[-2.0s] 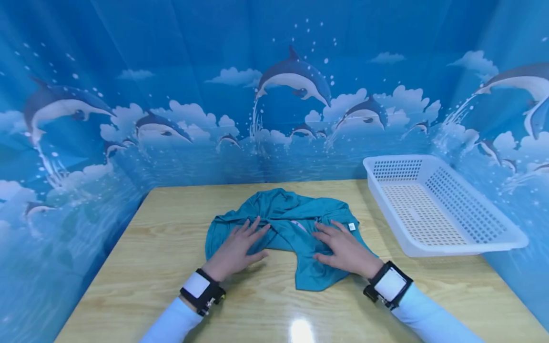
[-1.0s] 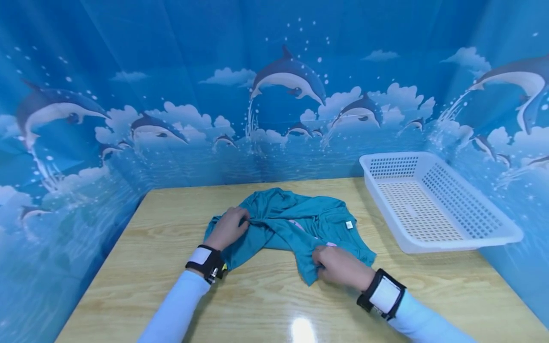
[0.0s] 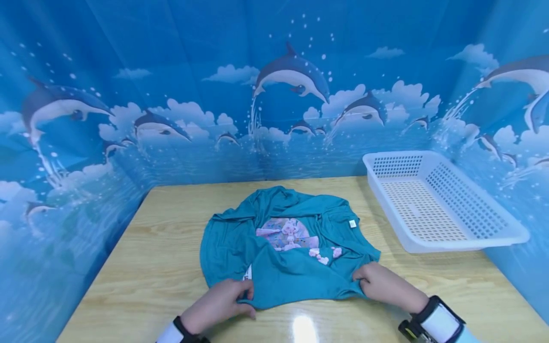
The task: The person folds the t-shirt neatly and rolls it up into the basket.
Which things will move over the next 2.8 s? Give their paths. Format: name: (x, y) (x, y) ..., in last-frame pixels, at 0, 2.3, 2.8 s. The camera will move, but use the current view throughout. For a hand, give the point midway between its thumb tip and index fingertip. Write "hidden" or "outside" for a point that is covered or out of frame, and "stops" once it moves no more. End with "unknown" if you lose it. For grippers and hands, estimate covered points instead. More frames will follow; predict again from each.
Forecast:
teal t-shirt: (288, 248) (286, 199) (281, 137)
left hand: (252, 307) (217, 156) (178, 96)
right hand: (365, 281) (359, 163) (392, 93)

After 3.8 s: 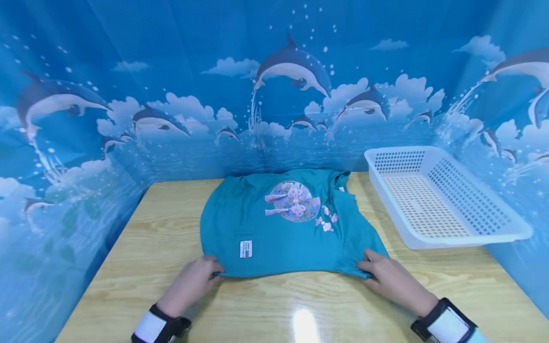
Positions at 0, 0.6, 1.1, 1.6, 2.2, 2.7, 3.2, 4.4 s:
teal t-shirt: (288, 224) (290, 232) (291, 234) (292, 238) (293, 241) (292, 242) stops
left hand: (222, 280) (221, 297) (224, 263) (224, 271) (234, 252) (232, 238) (237, 240) (243, 206)
right hand: (357, 276) (352, 311) (351, 268) (359, 278) (349, 252) (346, 238) (342, 236) (328, 210)

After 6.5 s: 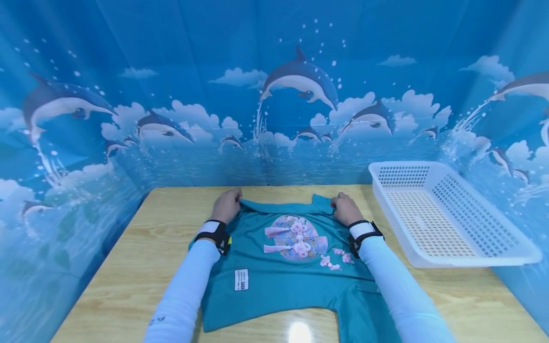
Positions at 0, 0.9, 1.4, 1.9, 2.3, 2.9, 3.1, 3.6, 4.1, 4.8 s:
left hand: (236, 202) (249, 211) stops
right hand: (334, 208) (332, 202) (337, 192) (355, 212) (362, 219) (340, 202) (339, 201) (344, 190) (346, 244) (361, 260)

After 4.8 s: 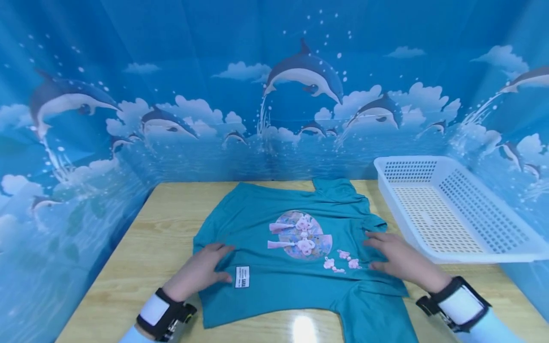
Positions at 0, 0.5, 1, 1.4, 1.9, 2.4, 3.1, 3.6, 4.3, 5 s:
left hand: (232, 265) (216, 323) (216, 321) (213, 306) (210, 301) (208, 310) (221, 247) (228, 240) (231, 245) (233, 261)
right hand: (365, 257) (390, 340) outside (396, 316) (401, 306) (406, 305) (365, 230) (343, 215) (345, 244) (347, 263)

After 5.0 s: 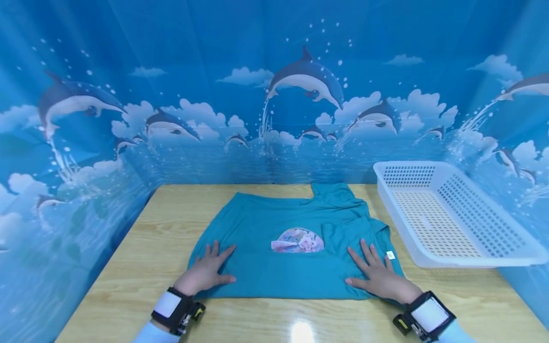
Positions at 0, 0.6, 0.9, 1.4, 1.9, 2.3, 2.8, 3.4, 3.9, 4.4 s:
teal t-shirt: (298, 250) (296, 263) (296, 268) (296, 271) (296, 271) (296, 271) (295, 274) (296, 273) (296, 268) (295, 267)
left hand: (233, 262) (228, 278) (226, 284) (225, 285) (238, 217) (248, 214) (247, 218) (246, 217) (241, 206) (233, 207)
right hand: (346, 265) (347, 280) unknown

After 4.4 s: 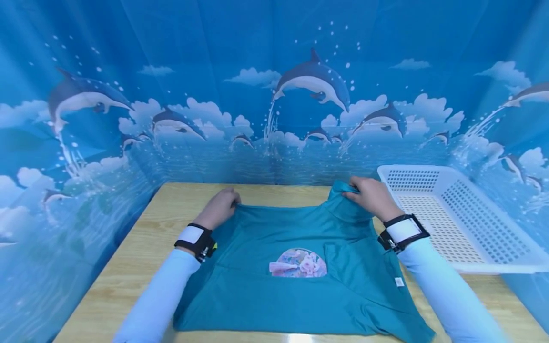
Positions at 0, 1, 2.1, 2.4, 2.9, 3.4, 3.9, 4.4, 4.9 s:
teal t-shirt: (298, 268) (297, 286) (296, 285) (296, 285) (296, 285) (295, 285) (296, 286) (297, 286) (300, 281)
left hand: (237, 206) (228, 263) (238, 272) (277, 251) (292, 268) (245, 258) (232, 260) (245, 273) (248, 280)
right hand: (349, 196) (361, 282) (365, 322) (325, 274) (307, 269) (335, 269) (366, 272) (357, 283) (334, 288)

